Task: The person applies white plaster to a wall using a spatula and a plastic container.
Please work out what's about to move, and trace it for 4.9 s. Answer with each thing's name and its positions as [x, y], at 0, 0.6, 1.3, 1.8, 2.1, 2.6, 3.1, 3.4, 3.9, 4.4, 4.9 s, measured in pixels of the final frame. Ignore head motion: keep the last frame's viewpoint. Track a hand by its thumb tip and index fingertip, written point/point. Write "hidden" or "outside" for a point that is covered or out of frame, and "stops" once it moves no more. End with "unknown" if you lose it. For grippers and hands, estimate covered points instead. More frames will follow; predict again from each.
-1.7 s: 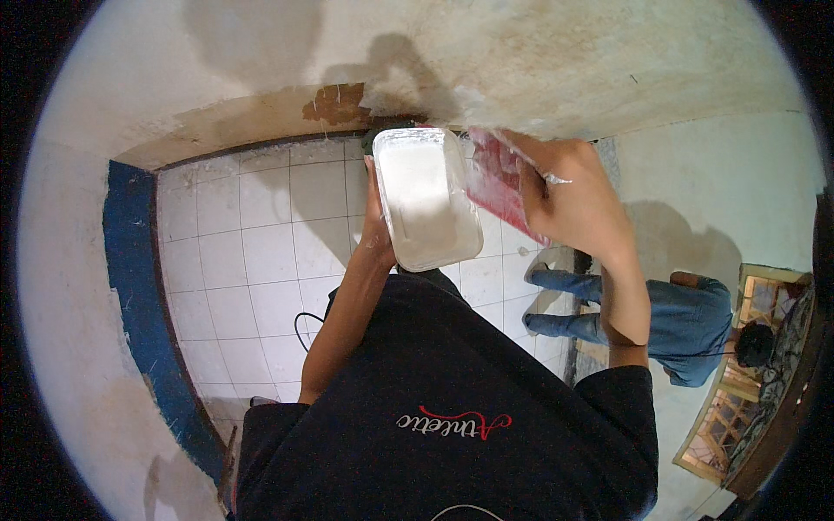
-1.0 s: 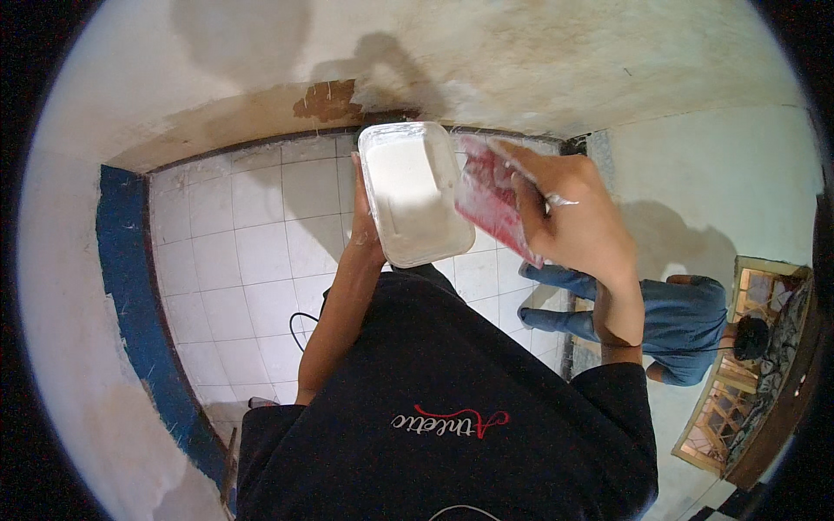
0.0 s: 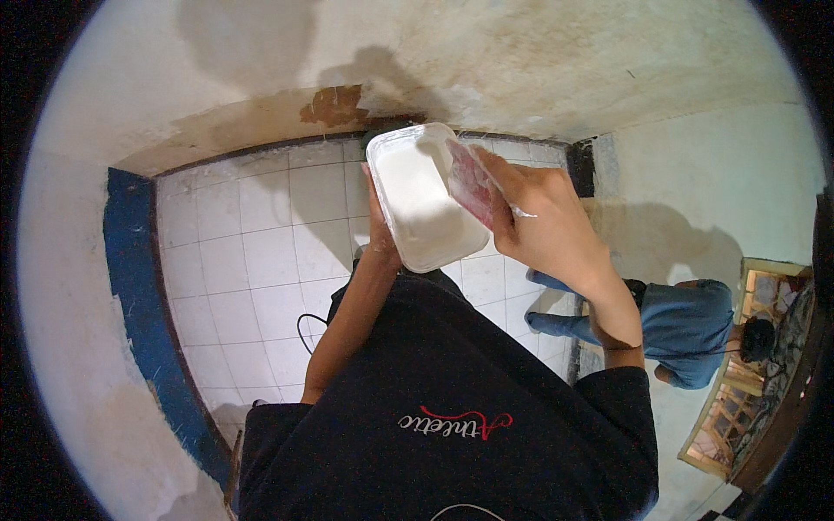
white plastic plaster container: [425, 198] [424, 177] [434, 175] [461, 179] [461, 171] [438, 172] [449, 180] [486, 169] [532, 145] [542, 129] [523, 137]
red plastic spatula: [476, 189] [456, 172] [463, 183] [521, 169] [504, 178] [493, 168] [520, 170] [559, 156] [591, 135] [581, 124] [561, 132]
left hand: [364, 168]/[418, 151] [372, 179]/[418, 149] [396, 166]/[434, 152] [433, 159]/[466, 150] [433, 162]/[464, 147] [411, 164]/[444, 147] [419, 167]/[450, 150] [447, 155]/[484, 137] [490, 132]/[526, 110] [503, 117]/[532, 94] [485, 124]/[521, 102]
right hand: [507, 188]/[481, 143] [464, 211]/[462, 174] [471, 202]/[470, 175] [520, 198]/[523, 175] [506, 205]/[514, 180] [485, 206]/[489, 178] [531, 188]/[532, 168] [572, 172]/[574, 154] [602, 148]/[601, 135] [590, 133]/[587, 124] [574, 141]/[577, 136]

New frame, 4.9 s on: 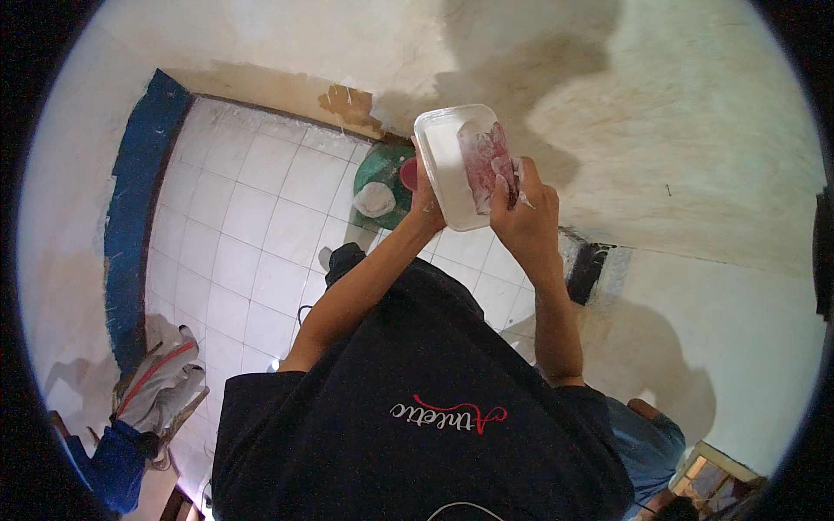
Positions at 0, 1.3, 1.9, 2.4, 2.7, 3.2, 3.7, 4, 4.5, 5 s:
white plastic plaster container: [456, 167] [428, 190] [439, 180] [438, 177] [432, 177] [413, 180] [406, 148] [412, 131] [412, 120] [401, 120]
red plastic spatula: [486, 164] [447, 176] [454, 166] [454, 161] [440, 161] [444, 156] [423, 130] [428, 112] [449, 89] [444, 84]
left hand: [413, 140]/[470, 130] [405, 166]/[443, 158] [408, 158]/[448, 152] [405, 156]/[446, 144] [401, 155]/[436, 147] [390, 155]/[427, 149] [373, 114]/[425, 123] [384, 99]/[431, 108] [378, 89]/[423, 101] [374, 94]/[413, 101]
right hand: [499, 178]/[507, 175] [459, 189]/[464, 187] [465, 181]/[467, 176] [460, 178]/[463, 174] [452, 175]/[454, 171] [447, 168]/[450, 167] [429, 146]/[433, 137] [439, 123]/[446, 113] [466, 97]/[467, 95] [456, 95]/[459, 89]

